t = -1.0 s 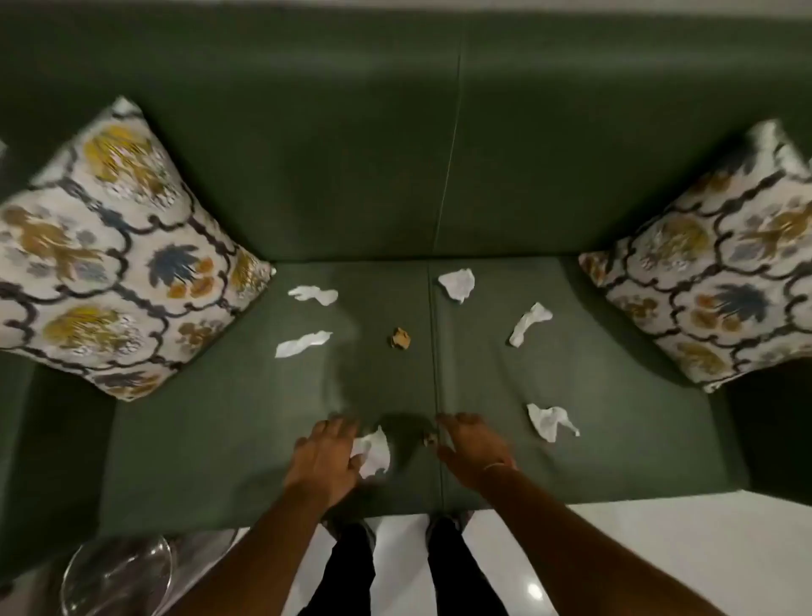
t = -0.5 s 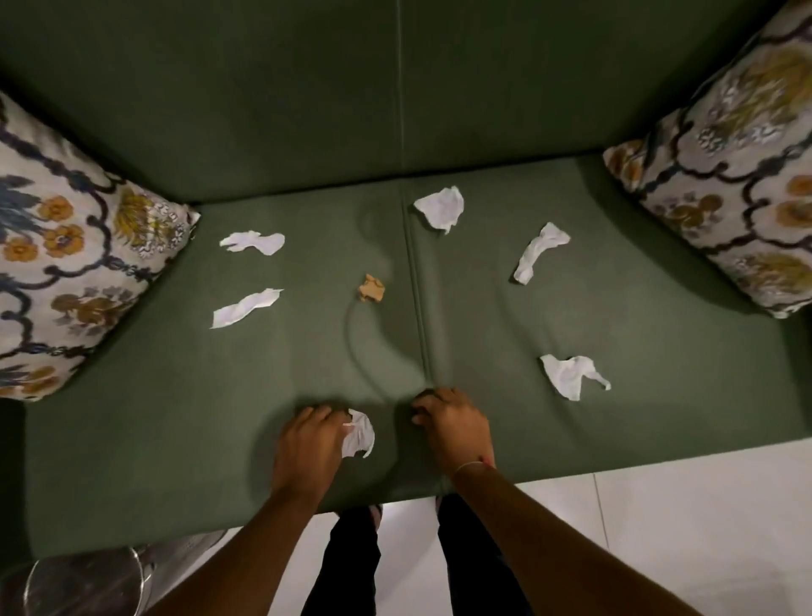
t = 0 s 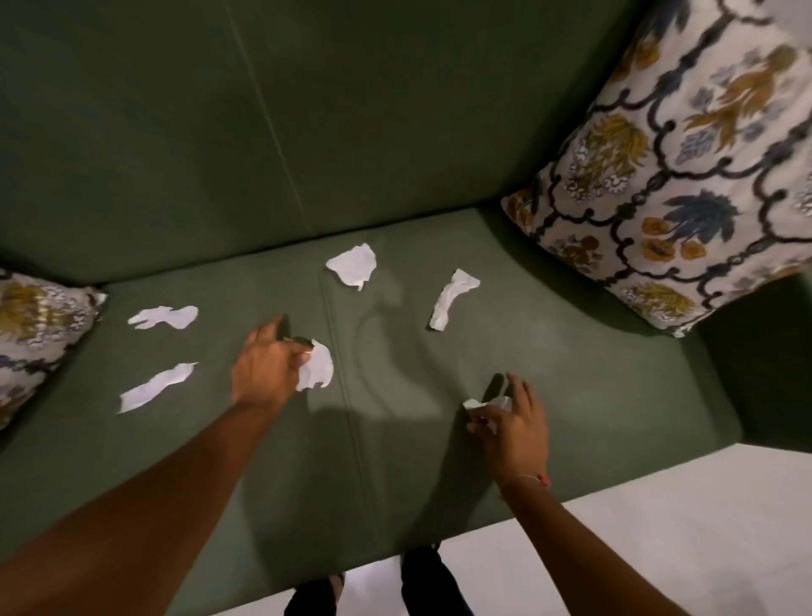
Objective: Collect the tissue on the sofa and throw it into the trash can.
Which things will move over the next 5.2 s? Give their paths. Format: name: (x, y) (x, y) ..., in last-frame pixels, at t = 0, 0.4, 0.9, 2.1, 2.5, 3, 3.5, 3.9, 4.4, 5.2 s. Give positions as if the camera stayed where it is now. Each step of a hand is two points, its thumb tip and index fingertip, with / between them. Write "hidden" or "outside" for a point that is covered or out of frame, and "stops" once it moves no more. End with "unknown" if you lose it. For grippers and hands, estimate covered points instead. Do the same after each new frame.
crumpled white tissue: (315, 366) (316, 377) (140, 589) hidden hidden hidden hidden hidden hidden hidden
crumpled white tissue: (486, 406) (462, 418) (206, 554) hidden hidden hidden hidden hidden hidden hidden
crumpled white tissue: (353, 265) (353, 265) (353, 265) (353, 265) (353, 265) (360, 263) (320, 306) (167, 354) (159, 394) outside
twisted white tissue strip: (452, 296) (452, 296) (452, 296) (452, 296) (452, 296) (442, 309) (399, 309) (198, 309) (178, 338) (63, 477)
wavy white tissue strip: (165, 316) (165, 316) (165, 316) (165, 316) (165, 316) (165, 316) (165, 316) (165, 316) (151, 330) (31, 473)
long white tissue strip: (156, 386) (156, 386) (156, 386) (156, 386) (156, 386) (156, 386) (156, 386) (156, 386) (152, 415) outside
left hand: (302, 360)/(305, 350) (301, 372)/(306, 363) (110, 604)/(114, 585) outside (109, 542)/(123, 513) (356, 279)/(350, 248) (313, 310)/(312, 313) (154, 381)/(159, 365) (137, 426)/(140, 416) outside
right hand: (472, 426)/(477, 405) (460, 416)/(459, 412) (223, 536)/(225, 521) outside (244, 497)/(241, 470) (438, 320)/(439, 271) (402, 302)/(394, 308) (205, 300)/(199, 296) (175, 332)/(180, 326) (64, 487)/(56, 487)

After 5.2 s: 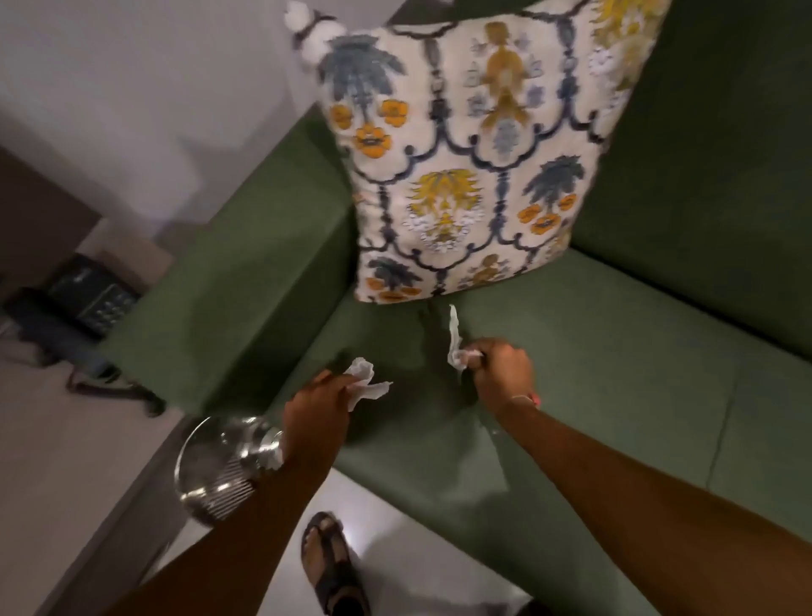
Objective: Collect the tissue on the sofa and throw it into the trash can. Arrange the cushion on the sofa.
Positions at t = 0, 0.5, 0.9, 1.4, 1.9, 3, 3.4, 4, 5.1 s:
crumpled white tissue: (360, 372) (181, 473) hidden hidden hidden hidden hidden hidden hidden
twisted white tissue strip: (467, 357) (208, 490) hidden hidden hidden hidden hidden hidden hidden
wavy white tissue strip: (454, 337) (230, 473) hidden hidden hidden hidden hidden hidden hidden
long white tissue strip: (369, 391) (210, 478) hidden hidden hidden hidden hidden hidden hidden
floral patterned cushion: (476, 152) (476, 152) (476, 152) (476, 152) (460, 182) (577, 234) (505, 212) stops
left hand: (352, 390)/(360, 383) (192, 478)/(197, 487) (195, 480)/(204, 485) (255, 468)/(267, 456) (404, 244)/(363, 216) (561, 196)/(554, 176) (707, 392)/(706, 387) outside outside
right hand: (471, 366)/(461, 360) (238, 484)/(245, 482) (242, 480)/(265, 475) (327, 459)/(334, 446) (568, 202)/(587, 173) (730, 270)/(764, 246) outside outside outside

